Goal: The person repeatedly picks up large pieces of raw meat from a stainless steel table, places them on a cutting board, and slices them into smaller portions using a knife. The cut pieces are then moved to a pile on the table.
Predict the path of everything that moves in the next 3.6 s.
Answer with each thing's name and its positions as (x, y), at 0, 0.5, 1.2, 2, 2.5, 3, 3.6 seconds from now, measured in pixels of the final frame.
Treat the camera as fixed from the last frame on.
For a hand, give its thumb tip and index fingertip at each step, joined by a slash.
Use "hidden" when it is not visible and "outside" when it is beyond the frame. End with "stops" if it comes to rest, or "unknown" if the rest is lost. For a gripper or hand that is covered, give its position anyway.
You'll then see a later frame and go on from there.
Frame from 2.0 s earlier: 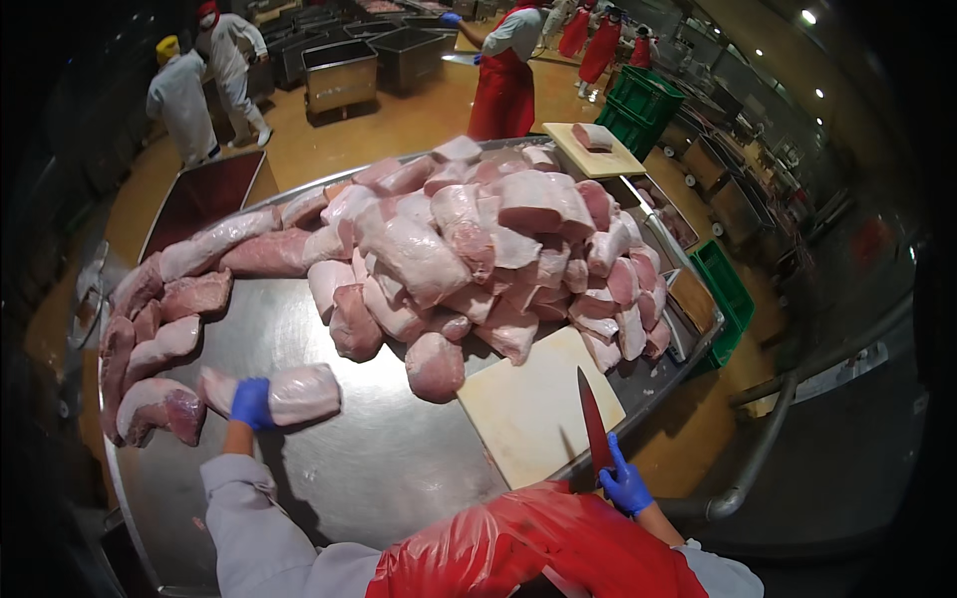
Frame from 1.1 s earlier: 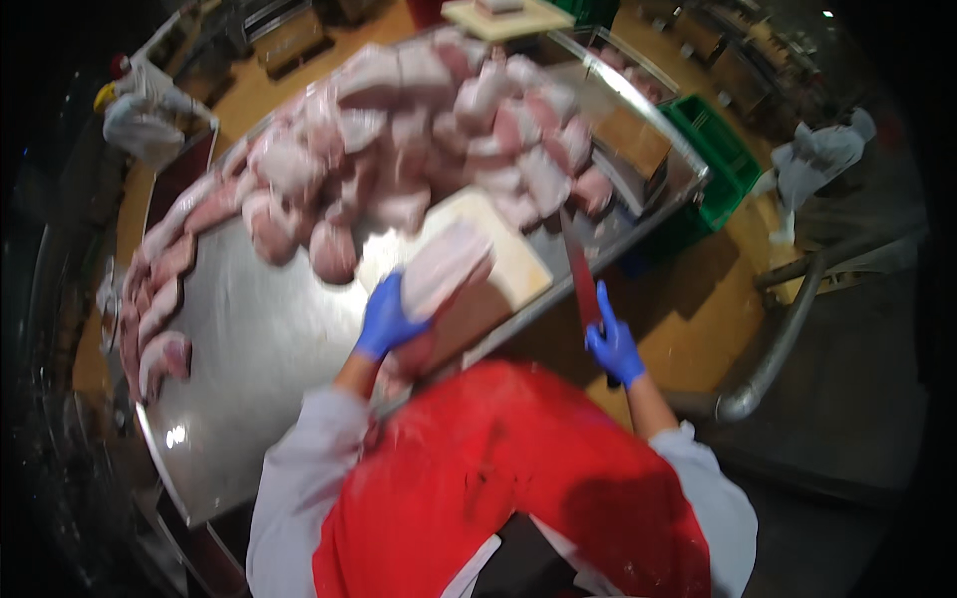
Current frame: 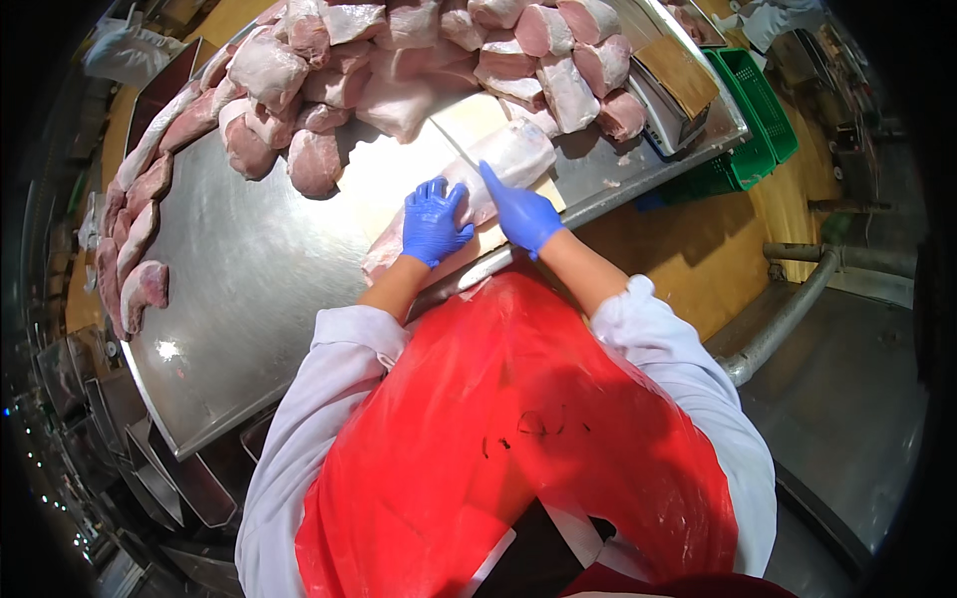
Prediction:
long butcher knife: (481, 176) (490, 196) (460, 265) (440, 249) (492, 289) (540, 221) (643, 249)
pale fat-covered pork loin: (461, 196) (456, 204) (443, 220) (450, 219) (453, 211) (453, 211) (451, 102)
small pork loin end piece: hidden hidden hidden (402, 267) (341, 286) hidden hidden
left hand: (467, 225)/(462, 186) (467, 227)/(459, 189) (424, 282)/(398, 237) (421, 282)/(409, 246) (332, 279)/(316, 271) (404, 282)/(357, 247) (429, 114)/(436, 95)
right hand: (515, 211)/(488, 163) (521, 232)/(494, 187) (510, 306)/(473, 256) (472, 285)/(447, 242) (522, 313)/(493, 268) (564, 256)/(560, 202) (637, 285)/(659, 244)

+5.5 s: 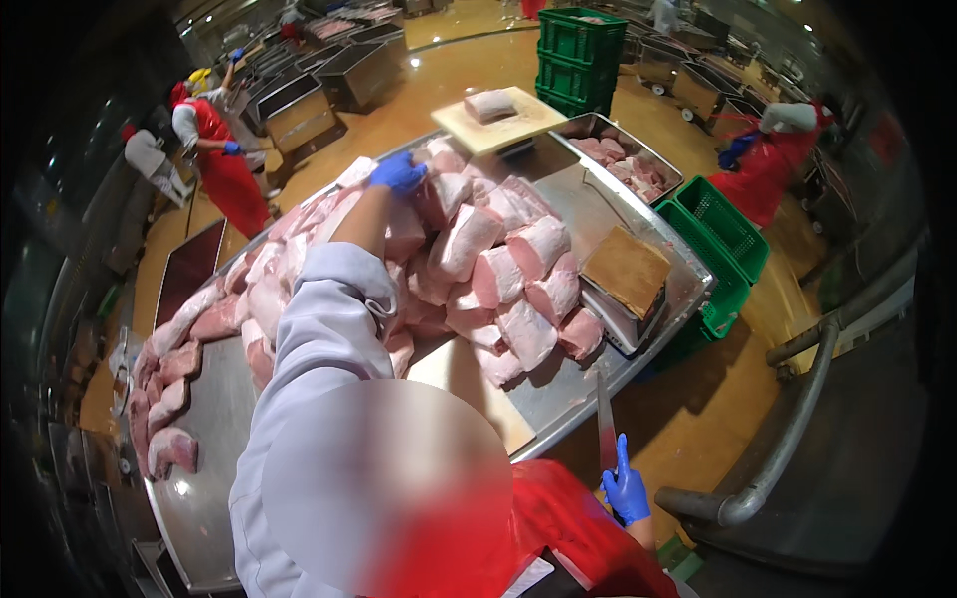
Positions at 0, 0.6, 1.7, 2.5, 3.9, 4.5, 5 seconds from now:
long butcher knife: (607, 440) (514, 386) (447, 442) (570, 433) (438, 416) (563, 488) (607, 488)
pork loin with dark red end: (170, 448) (170, 448) (196, 456) (374, 469) (370, 461) (387, 446) (411, 460)
dark red pork end piece: hidden hidden hidden hidden (462, 394) (466, 395) (449, 323)
left hand: (424, 173)/(412, 163) (273, 405)/(260, 398) (222, 467)/(222, 471) (411, 482)/(388, 449) (422, 462)/(412, 435) (469, 429)/(444, 378) (427, 309)/(441, 304)
right hand: (607, 470)/(625, 431) (528, 421)/(526, 378) (460, 479)/(457, 436) (578, 463)/(579, 420) (466, 442)/(441, 411) (585, 518)/(572, 480) (607, 521)/(624, 485)

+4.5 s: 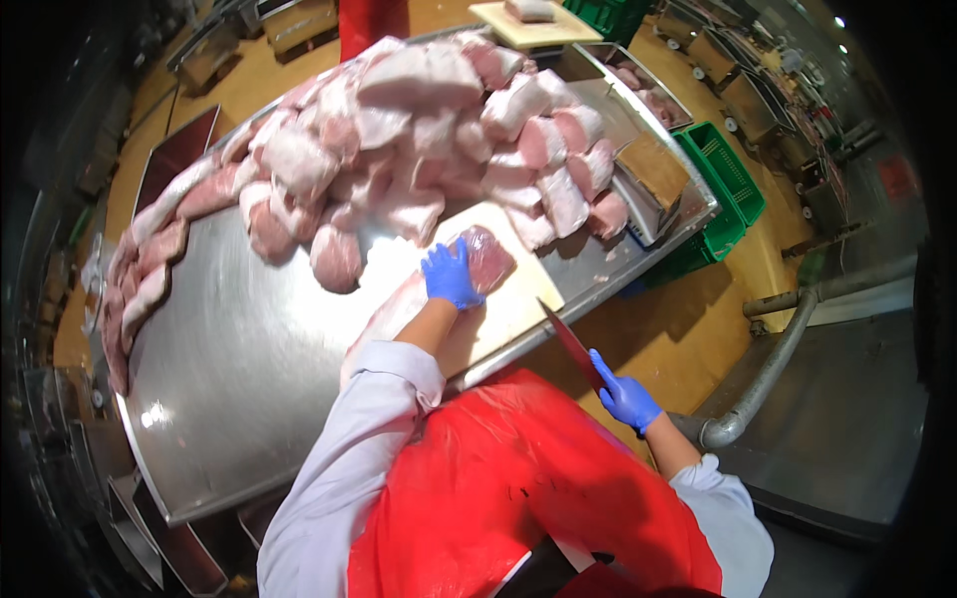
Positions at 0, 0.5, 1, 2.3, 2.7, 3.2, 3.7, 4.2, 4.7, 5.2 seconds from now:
long butcher knife: (583, 360) (619, 365) (626, 357) (539, 310) (498, 316) (469, 288) (493, 320) (582, 349) (588, 346) (615, 324)
pork loin with dark red end: (416, 302) (443, 318) (443, 318) (466, 294) (462, 297) (466, 289) (468, 284) (487, 268) stops
dark red pork end piece: (480, 260) (472, 180) (432, 79) hidden hidden hidden hidden hidden hidden hidden
pink pork loin portion: hidden hidden hidden hidden hidden hidden (438, 306) (390, 231) (376, 42) hidden
left hand: (480, 299)/(453, 244) (450, 164)/(462, 162) (441, 50)/(432, 33) (444, 339)/(428, 294) (444, 336)/(419, 297) (454, 327)/(433, 291) (448, 321)/(424, 286) (379, 222)/(386, 210) (409, 48)/(393, 48) (505, 298)/(512, 244)
right hand: (605, 393)/(594, 351) (621, 401)/(635, 363) (625, 388)/(638, 348) (558, 340)/(551, 298) (534, 353)/(510, 311) (498, 316)/(474, 276) (515, 349)/(494, 307) (601, 386)/(597, 341) (599, 378)/(603, 340) (620, 357)/(629, 315)

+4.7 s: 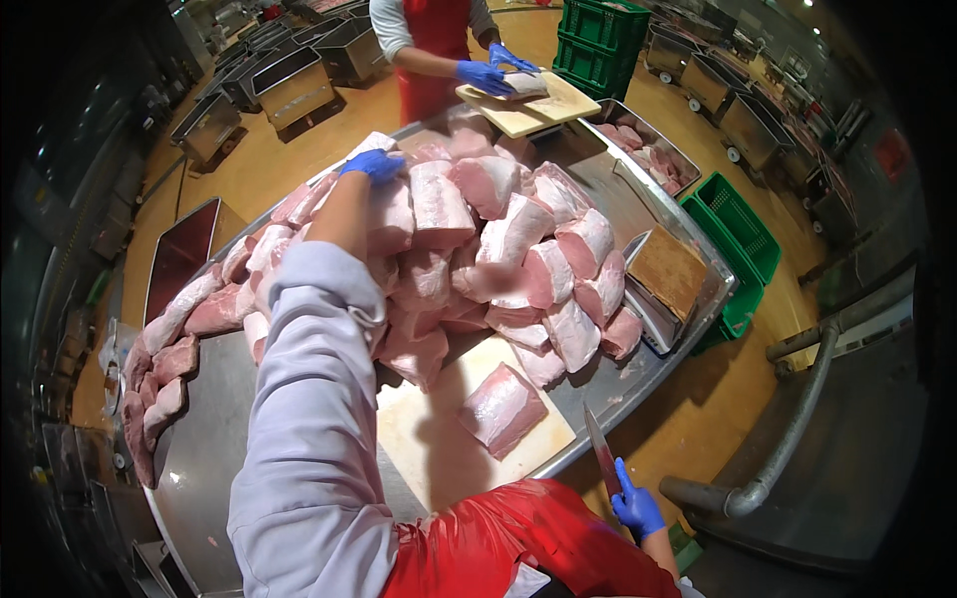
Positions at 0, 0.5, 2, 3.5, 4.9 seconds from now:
long butcher knife: (607, 468) (634, 448) (573, 447) (565, 481) (557, 442)
long pink pork loin: (221, 308) (221, 308) (221, 308) (261, 437) (420, 436)
left hand: (409, 165)/(394, 160) (525, 430)/(530, 377) (249, 336)/(243, 315) (299, 487)/(300, 471) (425, 471)/(398, 421)
right hand: (617, 498)/(623, 461) (638, 479)/(649, 438) (572, 493)/(589, 447) (570, 514)/(579, 475) (574, 468)/(568, 431)

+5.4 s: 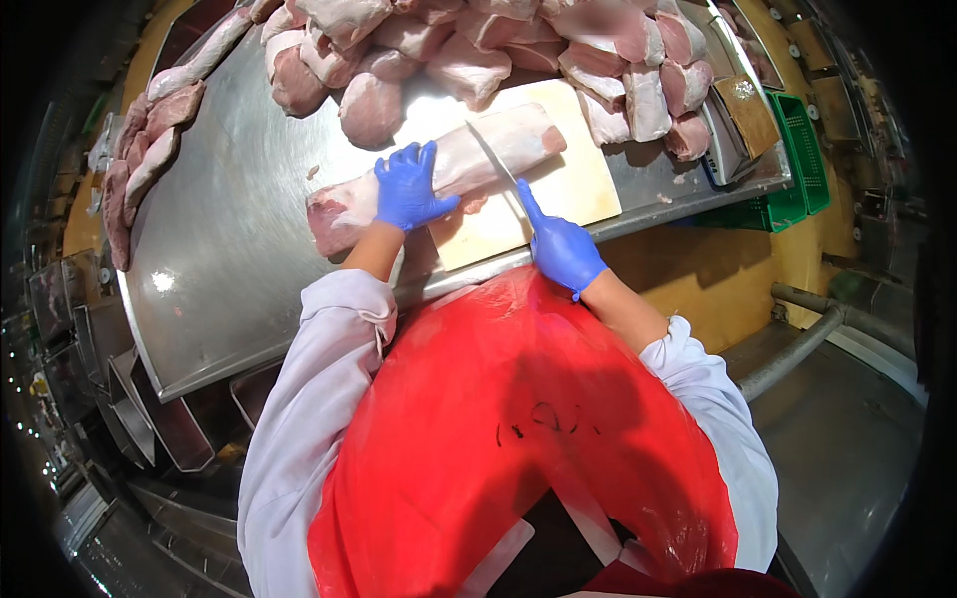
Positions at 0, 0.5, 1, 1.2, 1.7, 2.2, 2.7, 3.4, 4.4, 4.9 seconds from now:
long butcher knife: (516, 191) (490, 157) (490, 162) (525, 235) (658, 272) (682, 245) (673, 238) (632, 181) (511, 171) (521, 201)
long pink pork loin: (434, 176) (444, 178) (442, 179) (436, 182) (412, 197) (412, 197) (391, 205) (500, 177) stops
tapered pork end piece: hidden hidden (517, 145) (517, 145) (529, 128) outside hidden hidden hidden hidden
left hand: (453, 198)/(428, 143) (456, 201)/(440, 149) (445, 206)/(432, 158) (447, 205)/(428, 156) (529, 155)/(520, 112) outside (449, 164)/(449, 105) (490, 219)/(476, 153) (484, 223)/(471, 178) (480, 214)/(462, 168)
right hand: (541, 237)/(525, 182) (510, 195)/(498, 147) (505, 199)/(495, 152) (539, 273)/(531, 224) (653, 309)/(673, 264) (676, 285)/(697, 248) (672, 278)/(688, 242) (644, 216)/(644, 167) (538, 219)/(524, 166) (542, 240)/(530, 192)

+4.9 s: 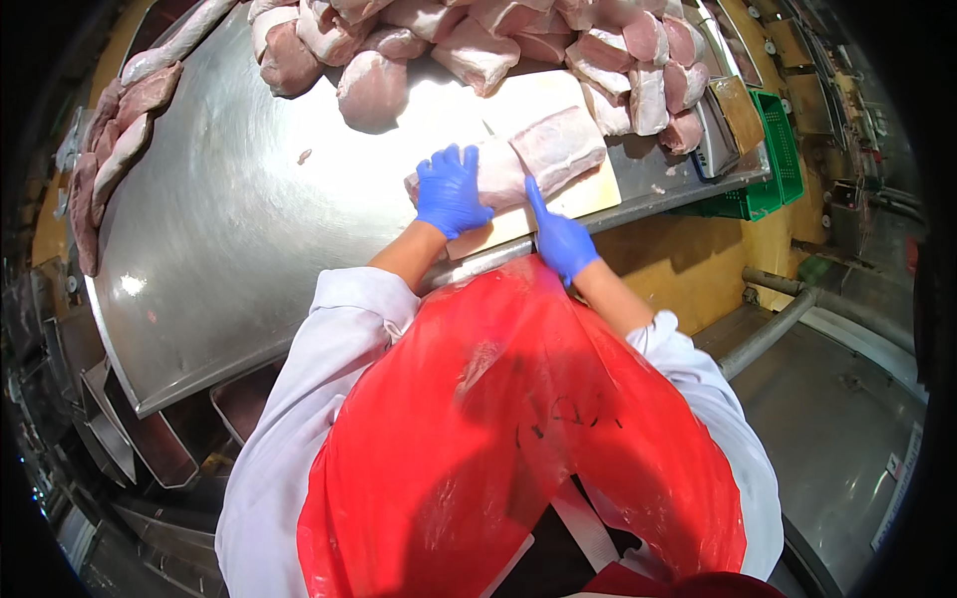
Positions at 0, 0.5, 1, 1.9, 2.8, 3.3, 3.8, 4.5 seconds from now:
long butcher knife: (526, 188) (609, 254) (636, 229) (661, 207) (582, 183) (598, 198) (559, 217) (585, 221)
long pink pork loin: (510, 164) (555, 151) (555, 151) (535, 126) outside hidden hidden hidden
pink pork loin portion: (462, 179) (437, 113) outside hidden hidden hidden hidden hidden
long fat-covered pork loin: (184, 37) (184, 37) (184, 37) (184, 37) (184, 37) (196, 36) (207, 54) (259, 190)
left hand: (485, 201)/(468, 153) (421, 96)/(433, 82) outside (550, 133)/(538, 94) outside (230, 33)/(213, 12) (221, 68)/(219, 48) (304, 206)/(283, 179)
right hand: (547, 228)/(536, 180) (619, 293)/(627, 245) (635, 273)/(651, 231) (658, 247)/(676, 208) (588, 233)/(601, 185) (584, 254)/(616, 207) (550, 268)/(580, 217) (572, 269)/(601, 228)

